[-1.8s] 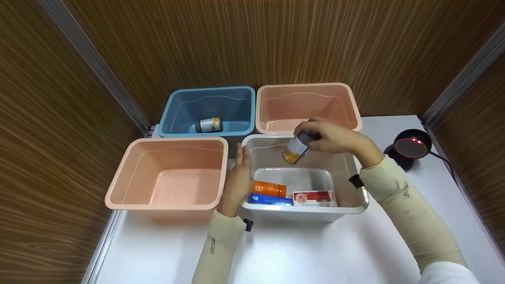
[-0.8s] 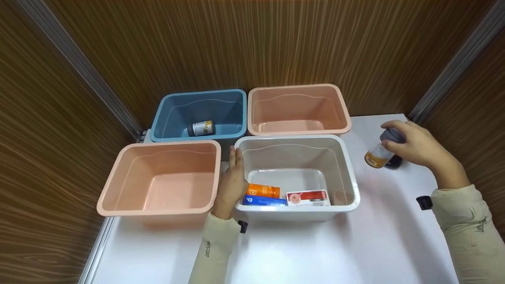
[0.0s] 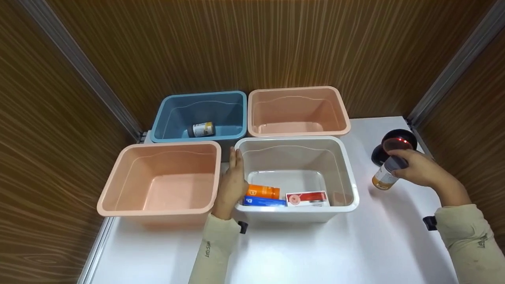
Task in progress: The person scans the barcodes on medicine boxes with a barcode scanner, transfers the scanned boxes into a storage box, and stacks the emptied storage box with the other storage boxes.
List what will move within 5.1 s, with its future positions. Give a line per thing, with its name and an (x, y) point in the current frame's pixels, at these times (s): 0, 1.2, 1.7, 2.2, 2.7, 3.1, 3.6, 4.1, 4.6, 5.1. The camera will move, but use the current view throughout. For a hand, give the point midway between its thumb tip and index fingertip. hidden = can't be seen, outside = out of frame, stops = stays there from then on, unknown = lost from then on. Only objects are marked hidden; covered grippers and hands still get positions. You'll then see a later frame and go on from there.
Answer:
white and yellow bottle with gray cap: (388, 174) (392, 176) (390, 166) (390, 160) (390, 157) (390, 155) (388, 149) (393, 159) stops
right hand: (394, 162) (396, 168) (394, 153) (398, 148) (394, 151) (395, 145) (397, 143) (400, 150) (396, 146) (395, 149)

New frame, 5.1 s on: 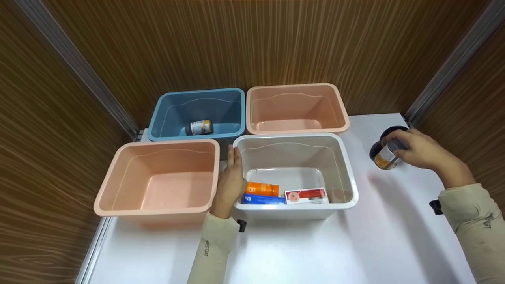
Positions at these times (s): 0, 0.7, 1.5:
white and yellow bottle with gray cap: (390, 155) (388, 152) (389, 144)
right hand: (394, 146) (393, 145) (397, 135)

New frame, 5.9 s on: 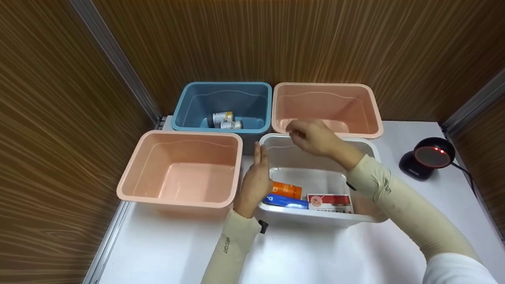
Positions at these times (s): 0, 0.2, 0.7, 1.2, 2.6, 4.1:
orange bottle: (285, 190) (285, 190) (285, 190) (285, 188) (351, 149) (426, 170)
right hand: (292, 132) (294, 157) (292, 182) (292, 185) (350, 138) (427, 160)

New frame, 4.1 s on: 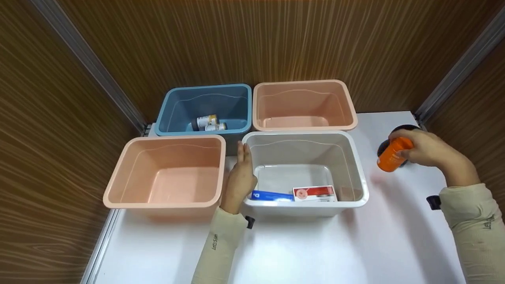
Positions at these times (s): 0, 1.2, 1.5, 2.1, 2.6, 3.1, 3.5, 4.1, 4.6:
orange bottle: (395, 154) (400, 158) (403, 159) (399, 160) (397, 150) (395, 146) (385, 133) (330, 113) (288, 100)
right hand: (398, 146) (406, 154) (408, 152) (404, 152) (400, 144) (398, 133) (388, 119) (335, 103) (290, 89)

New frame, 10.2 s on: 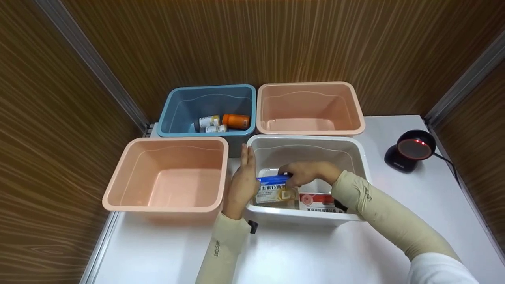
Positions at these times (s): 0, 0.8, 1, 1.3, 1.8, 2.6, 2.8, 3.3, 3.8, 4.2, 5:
blue and white medicine box: (277, 189) (292, 150) (298, 146) (311, 138) (331, 154) (374, 148) (390, 150) (409, 168) (410, 185) (409, 191) (410, 176)
right hand: (288, 182) (310, 144) (318, 141) (331, 136) (348, 147) (395, 147) (413, 151) (431, 166) (428, 181) (426, 185) (430, 172)

